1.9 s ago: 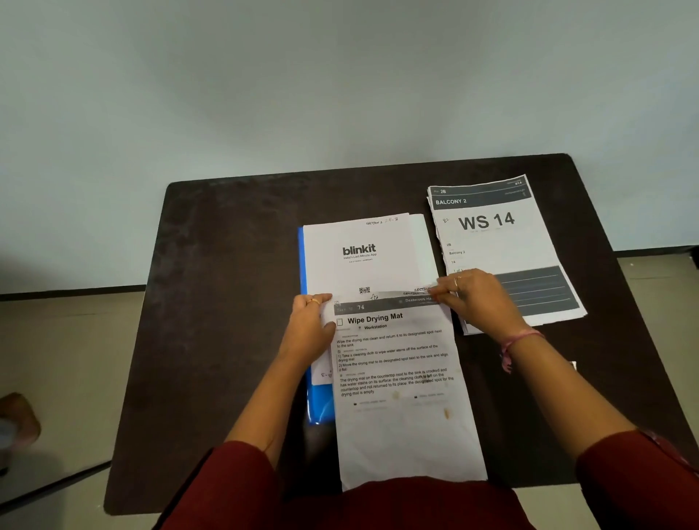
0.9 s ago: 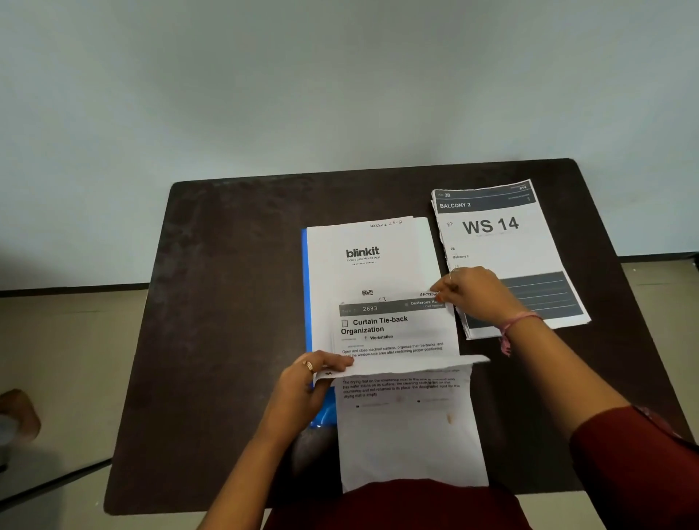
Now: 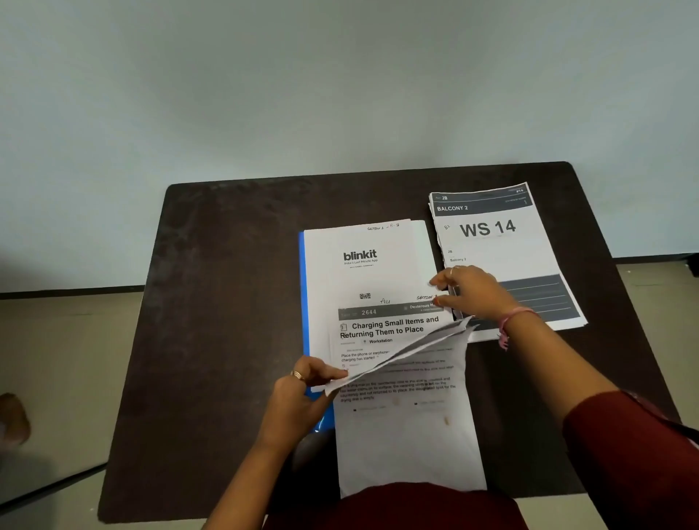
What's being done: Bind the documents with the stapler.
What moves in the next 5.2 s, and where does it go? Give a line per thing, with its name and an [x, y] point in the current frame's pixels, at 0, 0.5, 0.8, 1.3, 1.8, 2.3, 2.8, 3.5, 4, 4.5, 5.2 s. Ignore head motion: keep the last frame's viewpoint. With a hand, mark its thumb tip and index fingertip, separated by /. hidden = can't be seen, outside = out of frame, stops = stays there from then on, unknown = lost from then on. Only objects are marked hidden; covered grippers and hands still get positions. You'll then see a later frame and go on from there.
"Wipe Drying Mat" paper stack: [402, 390] [401, 388] [400, 389] [402, 391] [407, 393] [408, 393] [403, 399] [381, 393] [379, 397] [382, 402] [385, 399]
left hand: [340, 388]/[330, 376] [344, 390]/[346, 372] [348, 387]/[337, 376] [344, 388]/[336, 375] [344, 358]/[327, 338] [357, 371]/[351, 354] [354, 373]/[346, 357] [327, 305]/[335, 285] [317, 296]/[325, 308] [320, 292]/[330, 312] [315, 288]/[329, 312]
right hand: [432, 301]/[429, 285] [452, 332]/[450, 329] [466, 305]/[450, 327] [429, 313]/[429, 311] [479, 294]/[436, 306] [443, 346]/[439, 332] [438, 350]/[432, 333] [421, 351]/[414, 331] [415, 319]/[419, 297] [411, 298]/[412, 294] [424, 300]/[424, 298]

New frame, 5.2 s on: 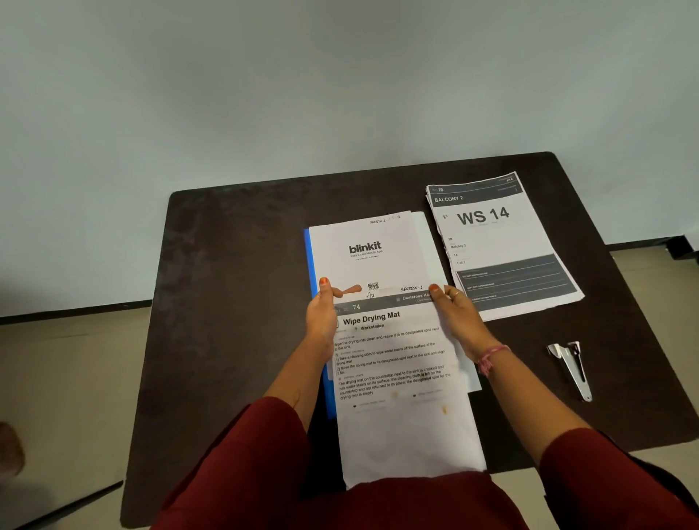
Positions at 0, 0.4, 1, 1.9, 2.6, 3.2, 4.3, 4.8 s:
"Wipe Drying Mat" paper stack: [402, 379] [405, 374] [411, 375] [412, 382] [413, 382] [413, 376] [411, 368] [411, 369]
silver stapler: [572, 367] [572, 367] [572, 367] [567, 369] [449, 320] [371, 288] [351, 296] [351, 299]
left hand: [327, 278]/[342, 299] [332, 278]/[342, 293] [343, 336]/[352, 327] [351, 336]/[358, 332] [352, 329]/[357, 319] [352, 320]/[355, 313] [358, 316]/[352, 308] [355, 311]/[355, 317]
right hand: [432, 282]/[430, 282] [439, 303]/[432, 299] [449, 309]/[450, 297] [563, 377]/[579, 360] [453, 313]/[441, 316] [371, 297]/[364, 277] [352, 302]/[344, 290] [345, 302]/[339, 290]

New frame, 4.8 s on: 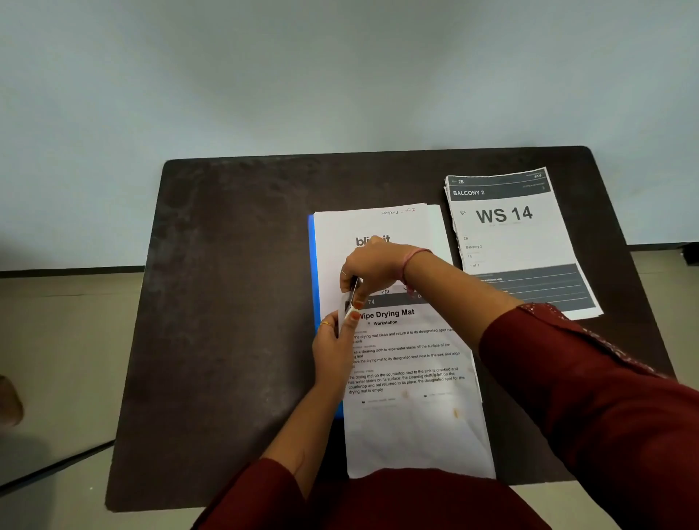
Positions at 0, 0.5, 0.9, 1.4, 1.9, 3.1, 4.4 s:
"Wipe Drying Mat" paper stack: [412, 379] [414, 380] [415, 388] [414, 394] [414, 363] [522, 240] [517, 245]
silver stapler: [354, 297] [370, 298] [446, 295] [564, 394] [568, 402] stops
left hand: [357, 313]/[356, 318] [363, 337]/[355, 321] [361, 359]/[366, 354] [355, 369]/[365, 361] [358, 341]/[369, 331] [474, 288]/[464, 269] [399, 280]/[386, 267]
right hand: [347, 301]/[341, 287] [371, 305]/[357, 288] [429, 306]/[437, 280] [552, 391]/[572, 386] [522, 361]/[534, 346] [582, 266]/[572, 261] [508, 279]/[512, 259]

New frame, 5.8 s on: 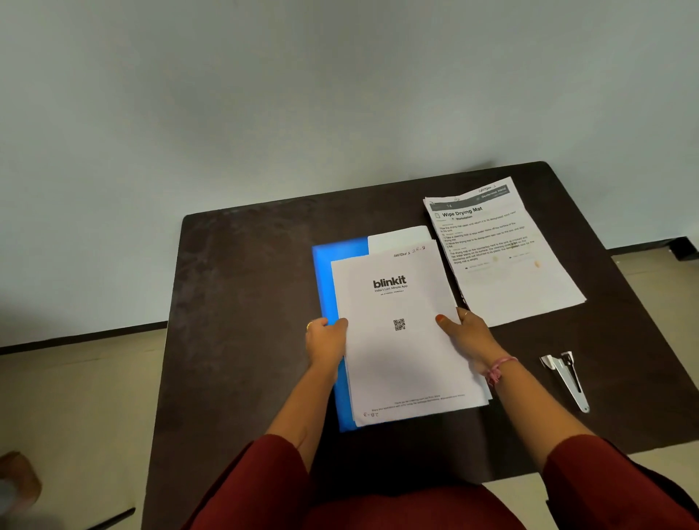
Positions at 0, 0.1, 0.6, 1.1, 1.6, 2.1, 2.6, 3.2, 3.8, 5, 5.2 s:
"blinkit" paper stack: [402, 330] [406, 344] [420, 385] [423, 382] [413, 379] [414, 373] [422, 361] [420, 372] [425, 364] [423, 366] [423, 370]
left hand: [343, 325]/[334, 331] [344, 328]/[336, 332] [354, 333]/[344, 326] [353, 340]/[341, 330] [347, 343]/[337, 326] [360, 333]/[327, 301] [366, 343]/[373, 325] [370, 385]/[373, 363] [372, 367]/[378, 372] [378, 377]/[386, 369] [382, 375]/[387, 368]
right hand: [439, 316]/[437, 310] [441, 325]/[439, 318] [453, 363]/[450, 350] [445, 328]/[454, 305] [429, 292]/[421, 286] [433, 289]/[424, 287] [455, 320]/[442, 335] [435, 285]/[425, 284] [460, 337]/[451, 344] [464, 342]/[460, 349] [438, 291]/[435, 292]

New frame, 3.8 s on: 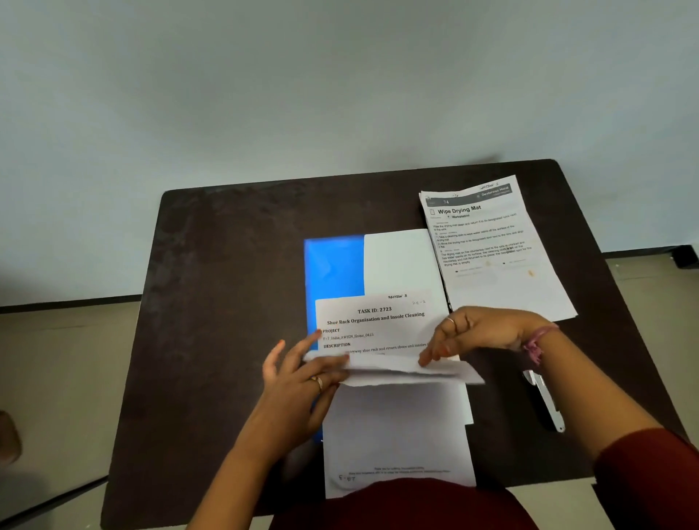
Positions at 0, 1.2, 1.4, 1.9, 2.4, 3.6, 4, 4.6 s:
left hand: [340, 380]/[349, 382] [347, 389]/[357, 380] [351, 388]/[358, 379] [342, 393]/[350, 376] [336, 381]/[350, 369] [330, 377]/[347, 375] [344, 354]/[331, 333] [340, 370]/[313, 358]
right hand: [437, 354]/[426, 360] [442, 358]/[436, 367] [422, 298]/[419, 297] [419, 293]/[415, 295] [430, 340]/[424, 343] [413, 300]/[414, 285] [407, 293]/[407, 308] [427, 328]/[438, 319]

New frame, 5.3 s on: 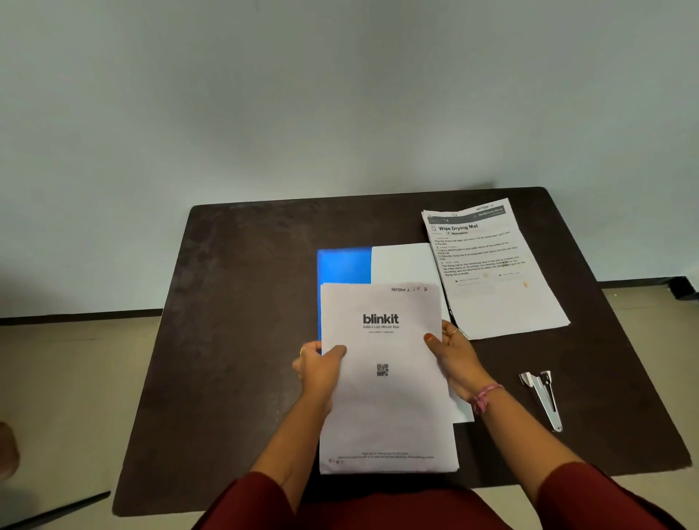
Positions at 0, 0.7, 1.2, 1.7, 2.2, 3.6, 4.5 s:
"blinkit" paper stack: [384, 376] [385, 388] [387, 397] [386, 397] [388, 393] [389, 370] [389, 369]
silver stapler: [544, 398] [544, 398] [544, 398] [544, 398] [544, 398] [546, 389] [487, 364]
left hand: [340, 351]/[330, 349] [344, 314]/[345, 303] [334, 296]/[343, 311] [322, 294]/[333, 314] [321, 290]/[335, 307] [338, 359]/[340, 348] [340, 358]/[345, 350]
right hand: [425, 339]/[423, 325] [419, 350]/[414, 333] [421, 321]/[419, 307] [407, 300]/[398, 301] [411, 315]/[412, 313] [528, 380]/[547, 359] [490, 345]/[476, 347]

